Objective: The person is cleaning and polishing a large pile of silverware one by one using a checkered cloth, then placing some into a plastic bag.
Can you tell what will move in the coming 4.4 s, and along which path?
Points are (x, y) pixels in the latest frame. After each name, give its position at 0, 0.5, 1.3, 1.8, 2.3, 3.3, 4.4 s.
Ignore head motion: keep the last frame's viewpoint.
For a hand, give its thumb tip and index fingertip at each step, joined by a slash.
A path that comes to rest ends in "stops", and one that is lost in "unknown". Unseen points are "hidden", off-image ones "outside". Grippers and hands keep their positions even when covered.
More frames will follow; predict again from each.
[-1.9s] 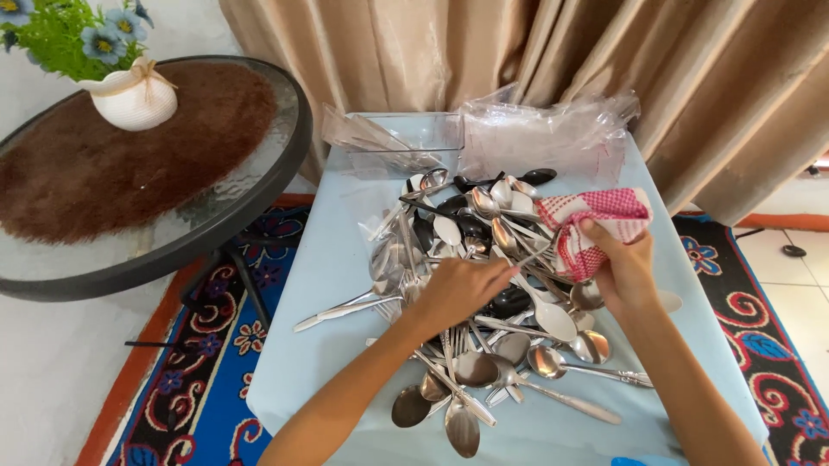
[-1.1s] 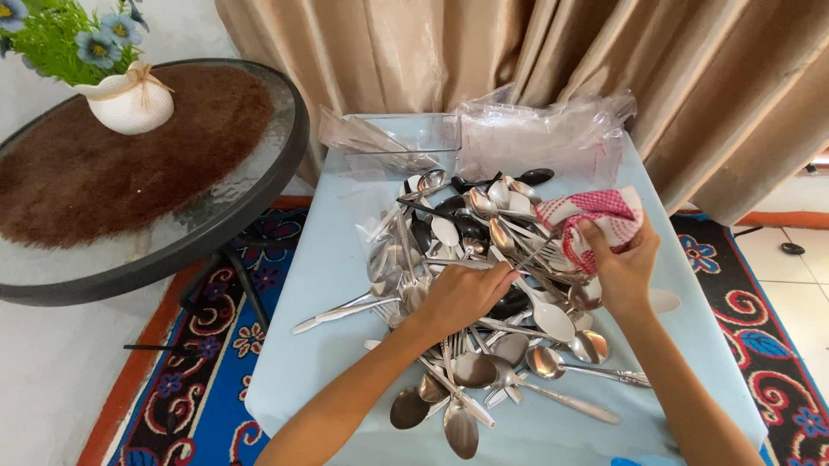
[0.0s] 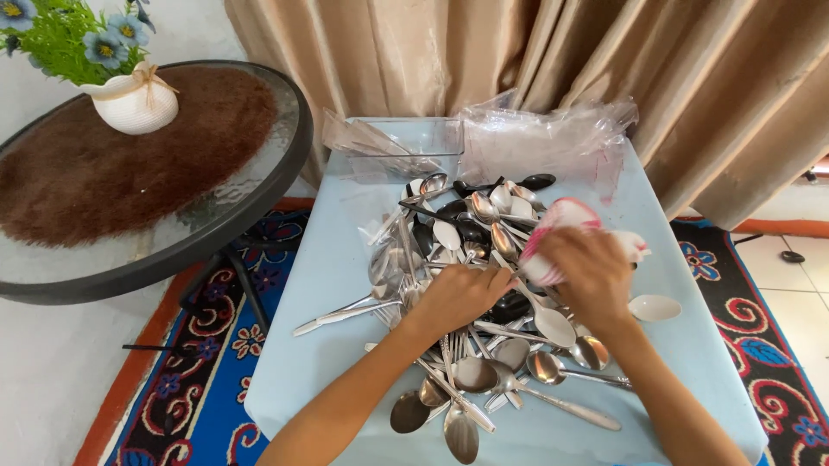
red and white checkered cloth: (565, 233) (591, 231) (609, 228) (578, 241) (596, 231) (564, 240) (519, 287)
left hand: (512, 281)/(500, 277) (508, 276)/(494, 276) (517, 291)/(508, 293) (518, 291)/(515, 294) (505, 282)/(497, 282) (513, 281)/(504, 289) (520, 284)/(519, 258)
right hand: (550, 246)/(541, 250) (570, 239)/(591, 225) (589, 219)/(614, 215) (557, 228)/(577, 236) (597, 219)/(592, 217) (544, 217)/(562, 233) (534, 261)/(529, 235)

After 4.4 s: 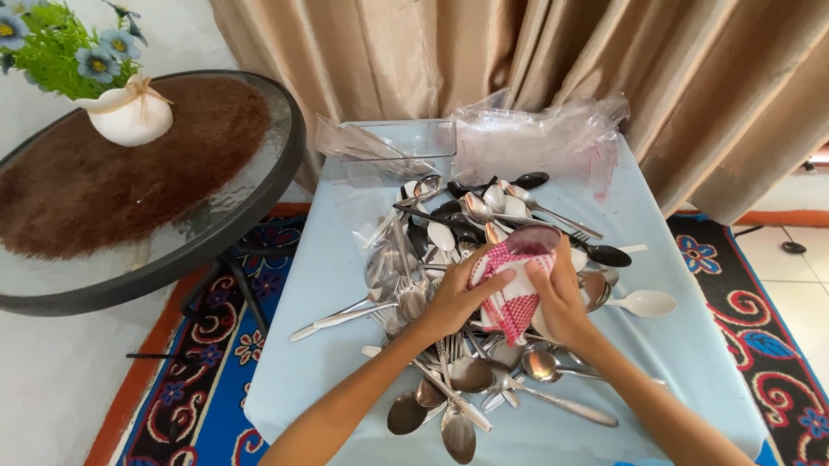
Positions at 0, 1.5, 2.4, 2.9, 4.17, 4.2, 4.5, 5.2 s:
red and white checkered cloth: (513, 285) (479, 246) (503, 246) (487, 229) (478, 243) stops
metal spoon: (526, 245) (634, 230) (588, 235) (510, 265) (513, 261) (513, 263) (520, 258) (520, 259)
left hand: (513, 282)/(512, 256) (477, 244)/(473, 220) (473, 252)/(481, 234) (442, 240)/(464, 213) (464, 251)/(470, 234) stops
right hand: (527, 258)/(522, 232) (631, 216)/(628, 228) (564, 231)/(575, 235) (506, 266)/(501, 282) (535, 261)/(528, 260) (535, 263)/(525, 261) (541, 250)/(531, 256) (539, 253)/(532, 257)

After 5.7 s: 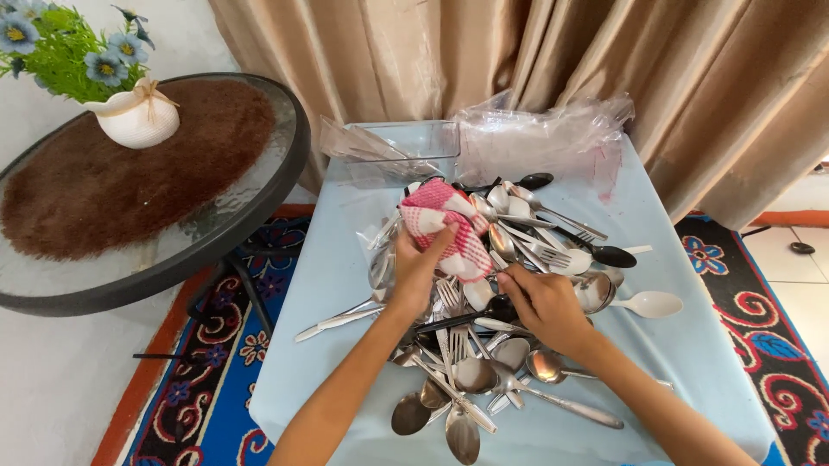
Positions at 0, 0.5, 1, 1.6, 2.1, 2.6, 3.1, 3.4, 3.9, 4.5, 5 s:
red and white checkered cloth: (447, 227) (434, 219) (456, 233) (483, 249) (443, 222) (489, 271) (470, 261) (460, 257) (481, 248) (479, 254) (474, 259)
metal spoon: (496, 269) (492, 257) (500, 264) (513, 266) (529, 230) (463, 227) (465, 246) (436, 215) (448, 223) (428, 217) (438, 221)
left hand: (461, 224)/(440, 215) (448, 219)/(426, 204) (471, 233)/(451, 222) (470, 249)/(478, 237) (459, 228)/(426, 191) (483, 254)/(468, 221) (449, 231)/(449, 220) (441, 220)/(437, 205) (457, 228)/(464, 215) (403, 198)/(406, 223) (453, 213)/(457, 223)
right hand: (504, 280)/(506, 289) (505, 275)/(514, 289) (504, 275)/(509, 289) (529, 267)/(521, 265) (558, 239)/(554, 253) (511, 286)/(506, 276) (554, 221)/(511, 239) (468, 227)/(462, 217) (449, 251)/(444, 226) (459, 254)/(462, 236) (453, 245)/(457, 246)

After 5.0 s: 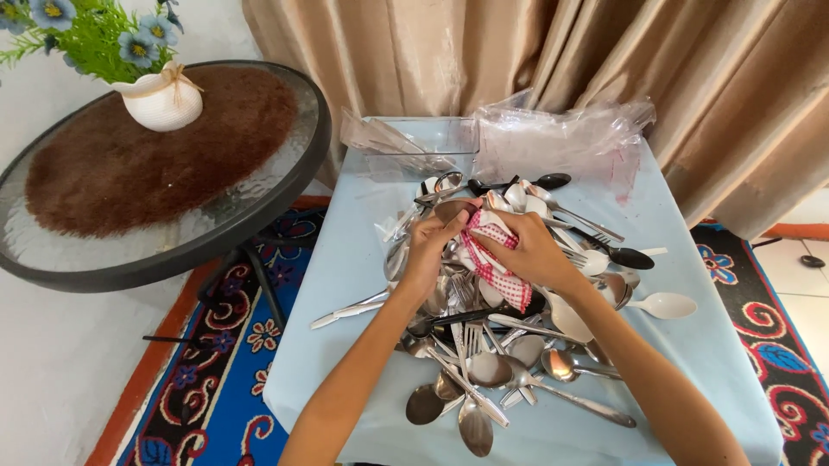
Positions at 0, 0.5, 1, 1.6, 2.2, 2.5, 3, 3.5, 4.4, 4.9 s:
red and white checkered cloth: (494, 255) (498, 258) (505, 257) (485, 262) (497, 255) (525, 198) (518, 198) (562, 181) (551, 189) (523, 220)
metal spoon: (461, 215) (456, 210) (416, 200) (455, 212) (444, 201) (400, 191) (502, 238) (514, 231) (499, 225) (495, 233)
left hand: (478, 207)/(480, 218) (456, 203)/(467, 215) (378, 174)/(387, 176) (455, 206)/(462, 213) (465, 208)/(490, 204) (403, 196)/(423, 209) (506, 256)/(501, 279) (505, 254)/(498, 274) (484, 244)/(478, 247) (490, 242)/(482, 245)
right hand: (473, 240)/(478, 241) (475, 240)/(492, 252) (491, 239)/(499, 247) (473, 238)/(487, 247) (487, 239)/(484, 227) (534, 181)/(524, 187) (503, 212)/(508, 190) (529, 184)/(551, 171) (538, 193)/(544, 177) (522, 206)/(515, 199)

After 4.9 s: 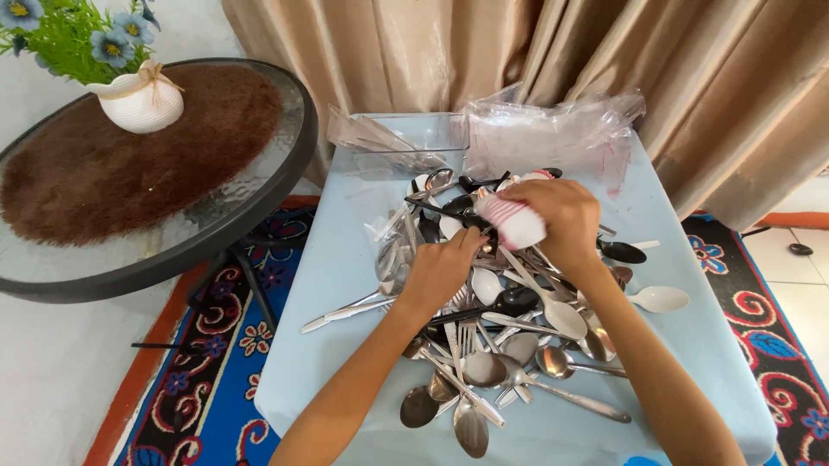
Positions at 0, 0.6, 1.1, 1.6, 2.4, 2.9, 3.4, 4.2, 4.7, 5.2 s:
red and white checkered cloth: (513, 217) (496, 192) (501, 206) (529, 192) (536, 195) (535, 193) (519, 197) (483, 226) (483, 243) (499, 255)
metal spoon: (486, 232) (484, 228) (494, 239) (491, 228) (492, 233) (498, 227) (496, 230) (490, 211) (486, 198) (519, 206)
left hand: (480, 241)/(473, 244) (483, 241)/(487, 259) (492, 254)/(493, 271) (478, 244)/(468, 251) (480, 249)/(470, 258) (489, 248)/(479, 252) (490, 246)/(486, 273) (506, 251)/(469, 200) (490, 241)/(484, 222) (490, 254)/(491, 248)
right hand: (512, 204)/(504, 197) (549, 193)/(508, 181) (507, 192)/(504, 199) (537, 187)/(526, 185) (533, 195)/(519, 190) (530, 196)/(531, 188) (516, 192)/(518, 182) (466, 228)/(472, 211) (489, 207)/(480, 203) (546, 168)/(536, 174)

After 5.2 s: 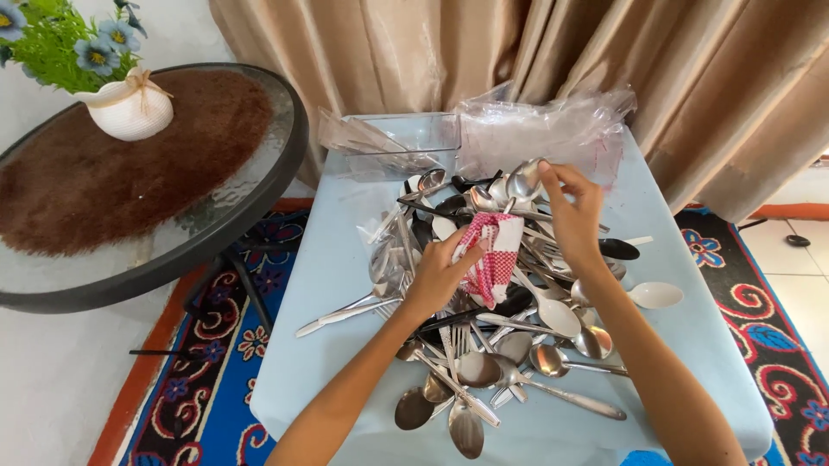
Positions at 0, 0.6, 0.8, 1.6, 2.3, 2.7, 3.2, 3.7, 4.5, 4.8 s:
red and white checkered cloth: (491, 254) (451, 214) (447, 216) (438, 210) (406, 206) (449, 224) (452, 227) (401, 206) (441, 208) (445, 213)
metal spoon: (510, 205) (589, 177) (510, 192) (467, 216) (485, 205) (485, 203) (485, 202) (485, 201) (478, 218) (466, 227)
left hand: (482, 254)/(483, 247) (448, 221)/(435, 192) (445, 222)/(430, 185) (432, 213)/(432, 194) (404, 203)/(390, 183) (444, 220)/(443, 196) (449, 222)/(446, 200) (396, 197)/(381, 181) (434, 214)/(433, 194) (440, 219)/(440, 196)
right hand: (536, 166)/(527, 171) (609, 161)/(586, 174) (517, 190)/(507, 212) (473, 233)/(469, 243) (484, 219)/(495, 222) (480, 230)/(486, 232) (479, 226)/(486, 233) (488, 210)/(485, 233) (468, 262)/(471, 239) (456, 270)/(467, 260)

